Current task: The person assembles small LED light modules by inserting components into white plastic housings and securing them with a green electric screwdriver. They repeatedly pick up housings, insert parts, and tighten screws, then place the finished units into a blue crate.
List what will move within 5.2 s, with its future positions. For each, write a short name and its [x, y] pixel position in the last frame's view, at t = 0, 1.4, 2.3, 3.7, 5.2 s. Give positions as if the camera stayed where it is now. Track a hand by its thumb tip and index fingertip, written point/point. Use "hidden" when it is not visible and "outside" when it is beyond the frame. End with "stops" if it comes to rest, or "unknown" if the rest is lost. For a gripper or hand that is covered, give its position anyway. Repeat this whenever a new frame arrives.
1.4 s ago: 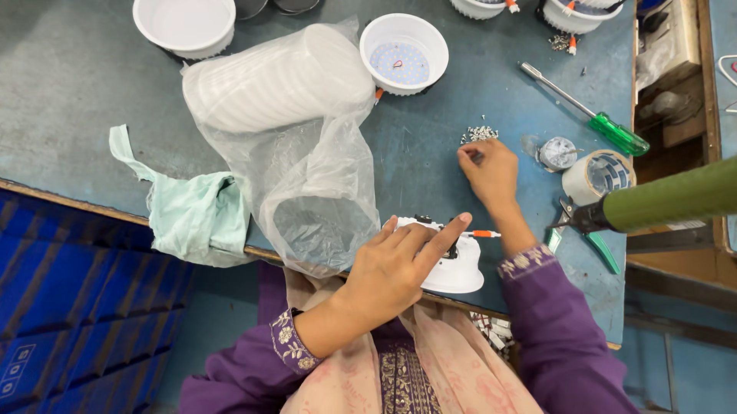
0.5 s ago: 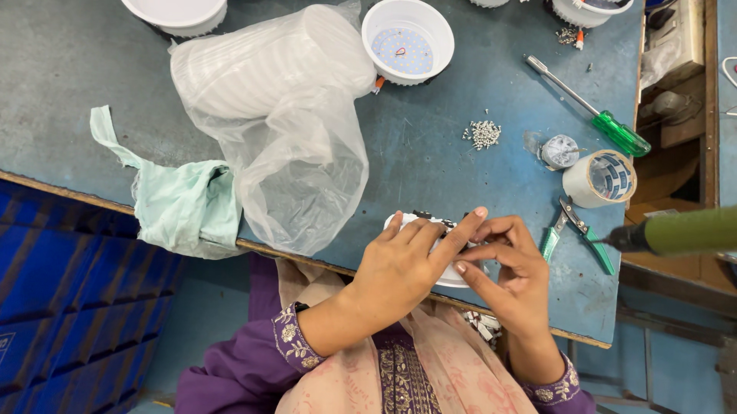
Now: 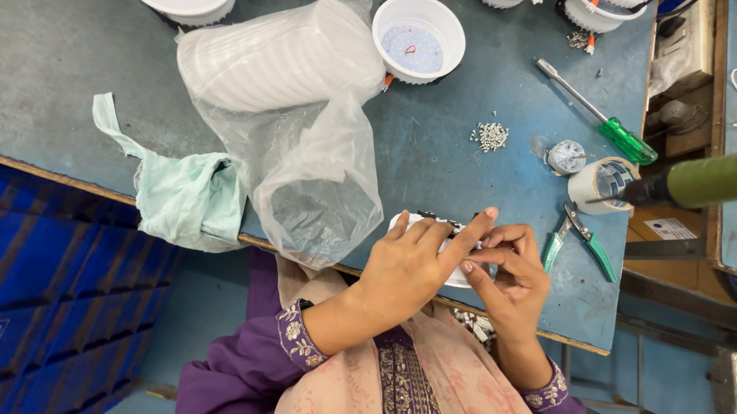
white round LED light housing with black clips: [443, 253] [427, 326] [405, 281] [459, 227] [479, 206]
mint green cloth: [190, 199] [190, 199] [190, 199] [190, 199] [410, 231]
left hand: [460, 259]/[486, 208] [437, 287]/[437, 253] [399, 249]/[410, 218] [444, 230]/[483, 192] [381, 205]/[379, 166]
right hand: [463, 265]/[468, 255] [430, 255]/[429, 248] [426, 265]/[420, 243] [458, 255]/[491, 194] [516, 205]/[522, 182]

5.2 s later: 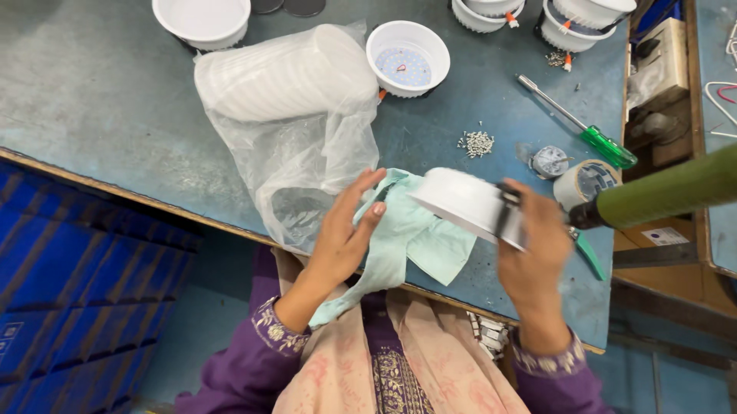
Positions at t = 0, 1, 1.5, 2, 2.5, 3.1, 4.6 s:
white round LED light housing with black clips: [470, 207] [449, 228] [452, 236] [457, 238] [450, 234] [450, 229] [438, 232]
mint green cloth: [409, 232] [424, 193] stops
left hand: [381, 207]/[380, 174] [451, 255]/[476, 194] [438, 239]/[464, 204] [439, 235]/[476, 212] [429, 232]/[463, 208] [426, 232]/[454, 211] [418, 237]/[469, 190]
right hand: [503, 205]/[507, 184] [470, 256]/[478, 202] [445, 271]/[477, 213] [483, 222]/[487, 223] [462, 217]/[473, 217] [472, 213]/[477, 209] [452, 219]/[458, 214]

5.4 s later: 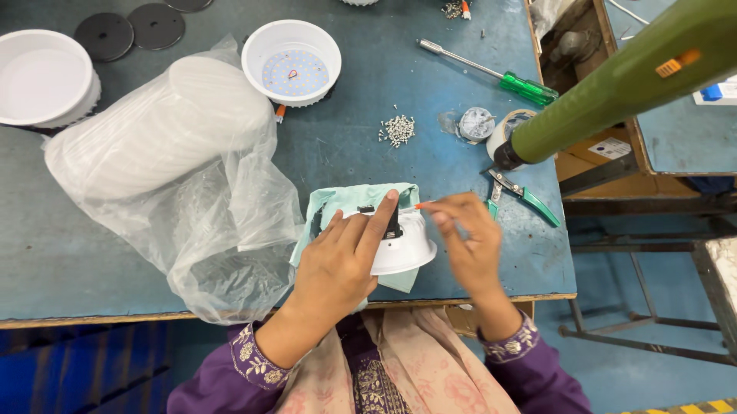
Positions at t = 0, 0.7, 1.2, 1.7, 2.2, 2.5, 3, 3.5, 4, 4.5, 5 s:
white round LED light housing with black clips: [394, 243] [393, 237] [397, 238] [403, 237] [402, 236] [402, 235] [400, 232] stops
olive green electric screwdriver: [622, 83] [622, 83] [622, 83] [622, 83] [622, 83] [622, 83] [622, 83] [644, 194] [612, 260] [595, 245] [586, 227]
left hand: [367, 252]/[391, 189] [372, 239]/[392, 187] [401, 239]/[415, 188] [405, 239]/[420, 188] [405, 238]/[418, 184] [404, 236]/[415, 183] [392, 233]/[408, 179] [385, 230]/[404, 181] [387, 225]/[406, 174] [393, 223]/[405, 172] [397, 227]/[408, 172]
right hand: [434, 215]/[427, 206] [460, 248]/[460, 241] [454, 244]/[446, 240] [429, 241]/[427, 235] [426, 239]/[431, 231] [433, 238]/[435, 233] [498, 260]/[522, 260] [686, 229]/[632, 173] [595, 281]/[615, 234] [595, 261]/[604, 215] [573, 241]/[593, 198]

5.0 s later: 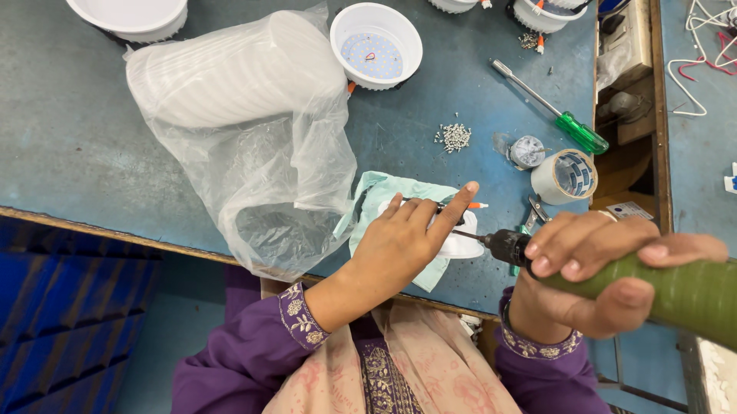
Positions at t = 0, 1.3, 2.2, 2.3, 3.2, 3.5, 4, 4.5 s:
white round LED light housing with black clips: [442, 231] [441, 230] [438, 234] [434, 236] [420, 220] [419, 220] [407, 217] [415, 222]
olive green electric screwdriver: [628, 276] [638, 248] [682, 212] [689, 211] [644, 206] stops
left hand: [434, 231]/[469, 182] [442, 229]/[477, 185] [415, 227]/[459, 185] [411, 232]/[450, 196] [377, 215]/[372, 181] [383, 208]/[383, 187] [365, 200]/[369, 177] [411, 243]/[387, 195]
right hand: [631, 284]/[657, 250] [665, 252]/[646, 223] [617, 204]/[698, 182] [632, 218]/[720, 203] [465, 222]/[470, 185] [471, 205]/[455, 188] [458, 209]/[472, 183] [415, 217]/[439, 192]

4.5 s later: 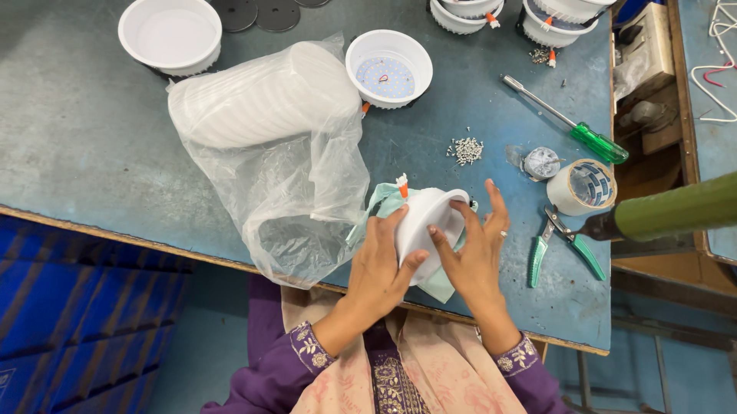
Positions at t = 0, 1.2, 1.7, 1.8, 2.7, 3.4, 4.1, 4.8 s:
white round LED light housing with black clips: [430, 233] [424, 231] [423, 249] [420, 250] stops
left hand: [424, 252]/[401, 207] [422, 254]/[422, 200] [398, 256]/[427, 217] [396, 257]/[424, 219] [408, 257]/[417, 230] [405, 265]/[416, 234] [392, 259]/[416, 222] [409, 258]/[422, 227]
right hand: [430, 229]/[454, 204] [422, 252]/[437, 214] [453, 231]/[443, 231] [447, 234]/[440, 231] [437, 246]/[431, 244] [435, 246]/[432, 246] [435, 238]/[430, 237] [447, 241]/[439, 237]

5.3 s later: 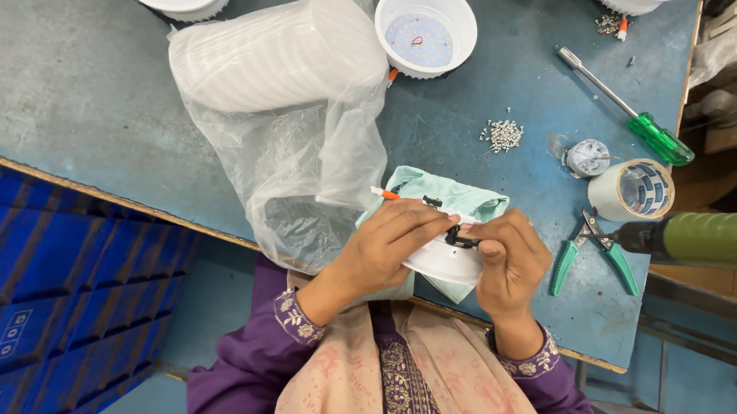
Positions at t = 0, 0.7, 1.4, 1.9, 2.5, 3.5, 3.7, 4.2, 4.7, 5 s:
white round LED light housing with black clips: [442, 245] [438, 245] [440, 241] [455, 233] [436, 238] [434, 234] [446, 230] [459, 213] [447, 179] [446, 175]
left hand: [425, 243]/[452, 216] [427, 251]/[442, 221] [423, 245]/[444, 213] [426, 237]/[461, 205] [412, 233]/[436, 212] [408, 234]/[432, 207] [421, 233]/[446, 203] [440, 220]/[454, 180] [447, 161]/[439, 116] [448, 143]/[447, 110]
right hand: [484, 240]/[470, 231] [471, 234]/[464, 231] [474, 229]/[463, 223] [505, 218]/[485, 214] [469, 196]/[473, 220] [463, 194]/[472, 214] [486, 186]/[488, 211] [507, 160]/[500, 190] [528, 158]/[529, 146] [450, 190]/[481, 161]

